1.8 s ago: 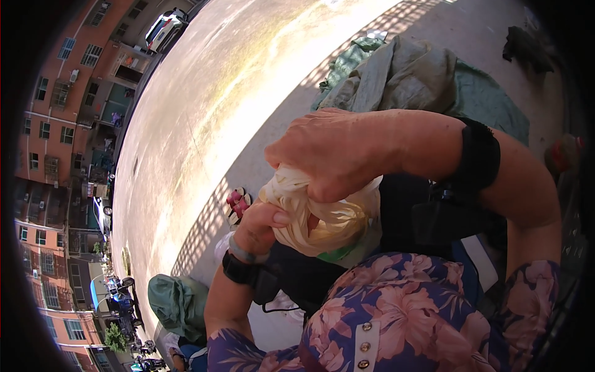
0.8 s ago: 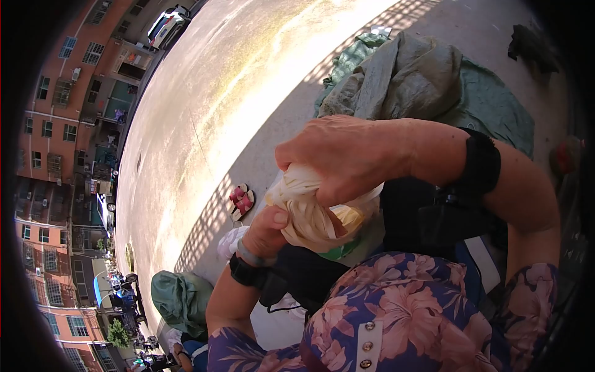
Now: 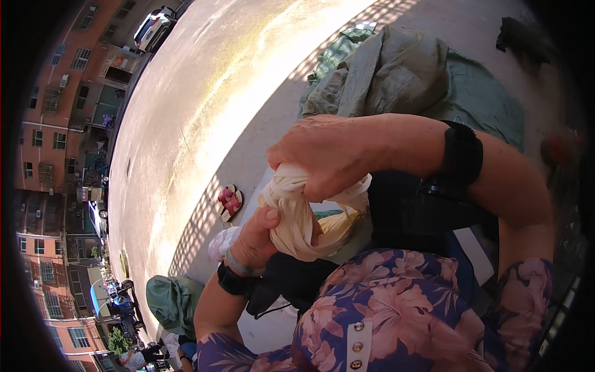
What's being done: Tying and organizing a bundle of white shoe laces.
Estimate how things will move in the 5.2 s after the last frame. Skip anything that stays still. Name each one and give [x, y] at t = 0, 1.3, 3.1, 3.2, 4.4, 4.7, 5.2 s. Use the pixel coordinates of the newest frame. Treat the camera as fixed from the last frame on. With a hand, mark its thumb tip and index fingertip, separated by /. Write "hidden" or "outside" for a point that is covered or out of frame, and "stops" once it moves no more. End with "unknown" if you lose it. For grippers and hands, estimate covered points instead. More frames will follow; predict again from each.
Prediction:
bundle of white shoelaces: [297, 212] [288, 211] [304, 203] [305, 202] [311, 204] [299, 204] [279, 184]
single white shoelace: hidden hidden hidden hidden [287, 151] [381, 2] hidden
left hand: [272, 201]/[314, 199] [276, 220]/[307, 188] [261, 187]/[326, 187] [265, 189]/[327, 187] [286, 207]/[337, 172] [275, 204]/[323, 174] [246, 179]/[291, 153]
right hand: [310, 191]/[295, 172] [313, 203]/[293, 175] [326, 185]/[319, 171] [327, 186]/[320, 172] [292, 137]/[298, 145] outside unknown

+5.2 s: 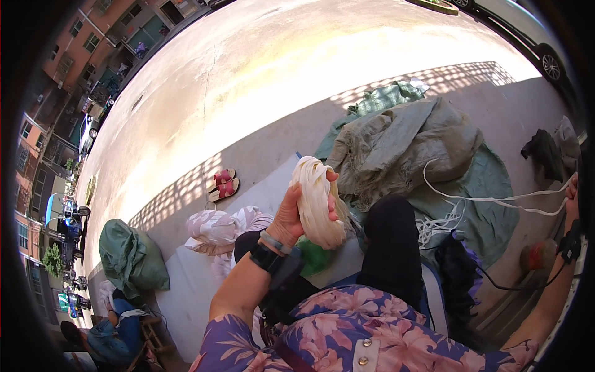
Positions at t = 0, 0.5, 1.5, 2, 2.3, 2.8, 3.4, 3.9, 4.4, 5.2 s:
bundle of white shoelaces: [316, 201] [319, 203] [280, 199] [306, 190] [330, 173] [366, 187] [316, 200] [476, 145] [526, 161] [535, 212]
single white shoelace: [562, 191] [462, 136] [335, 208] [362, 210] [381, 234] hidden hidden hidden hidden hidden
left hand: [291, 183]/[334, 177] [294, 175]/[351, 175] [238, 175]/[288, 155] [266, 173]/[326, 148] [288, 156]/[345, 135] [321, 148]/[388, 158] [312, 255]/[361, 237] [442, 199]/[431, 172] [343, 207]/[340, 198] [336, 223]/[330, 222]
right hand: [571, 169]/[570, 175] [468, 143]/[456, 127] [348, 228]/[325, 218] [354, 226]/[348, 211] [357, 202]/[349, 160] [429, 155]/[357, 166] [388, 171]/[312, 169] [555, 73]/[546, 63] unknown

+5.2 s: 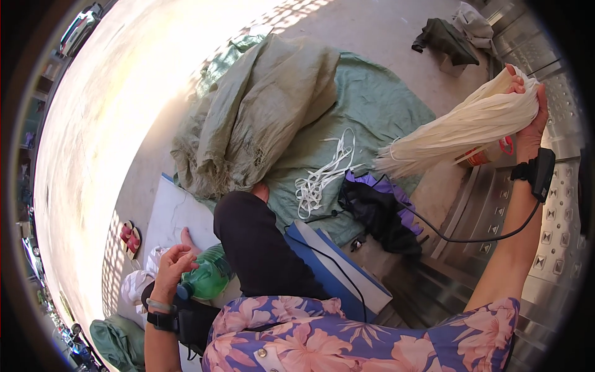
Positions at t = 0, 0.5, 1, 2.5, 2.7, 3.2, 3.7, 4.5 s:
bundle of white shoelaces: [465, 123] [430, 130] [437, 92] [344, 161] stops
left hand: [188, 253]/[190, 250] [197, 259]/[199, 258] [195, 264]/[197, 263] [205, 289]/[205, 283] [203, 292]/[204, 286] [198, 294]/[200, 288] [201, 294]/[203, 288] [196, 297]/[198, 292]
right hand: [540, 88]/[507, 67] [532, 75]/[487, 49] [446, 48]/[431, 52] [316, 233]/[324, 227] [332, 228]/[336, 229] [399, 273]/[397, 269] [429, 258]/[425, 246] [476, 235]/[473, 225]

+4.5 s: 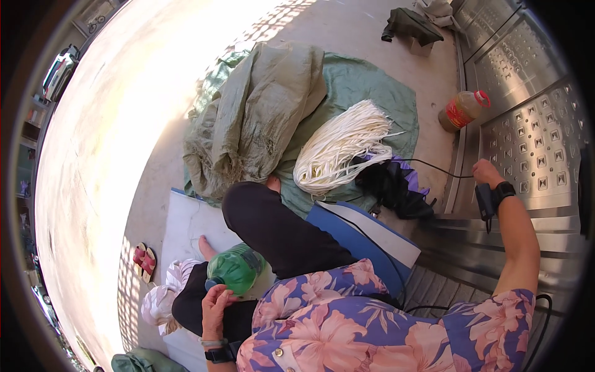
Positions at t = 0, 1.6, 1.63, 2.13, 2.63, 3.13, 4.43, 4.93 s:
black and purple folding umbrella: [394, 184] [396, 179] [403, 177] [435, 168] [426, 146] [429, 172] [422, 91] [384, 99]
left hand: [225, 293]/[226, 289] [222, 288]/[223, 288] [223, 288]/[224, 287] [231, 286]/[230, 286] [233, 287]/[229, 283] [242, 282]/[236, 277] [247, 271]/[243, 268] [233, 277]/[229, 274]
right hand: [470, 172]/[465, 165] [391, 191]/[391, 201] [396, 190]/[396, 201] [420, 190]/[427, 195] [435, 172]/[438, 172] [426, 192]/[430, 194] [423, 97]/[431, 97] [378, 164]/[380, 165]

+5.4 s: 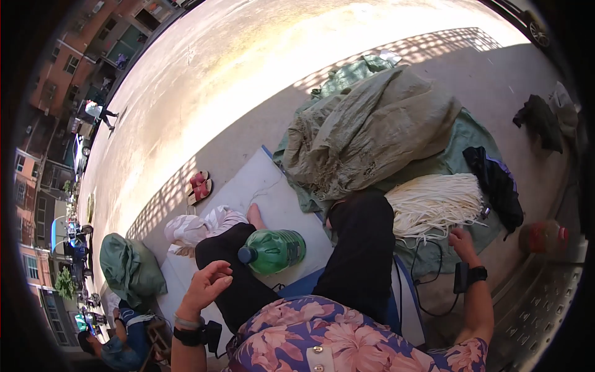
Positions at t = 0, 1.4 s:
left hand: [230, 279]/[229, 267] [186, 236]/[182, 238]
right hand: [450, 235]/[450, 238] [463, 246]/[465, 247]

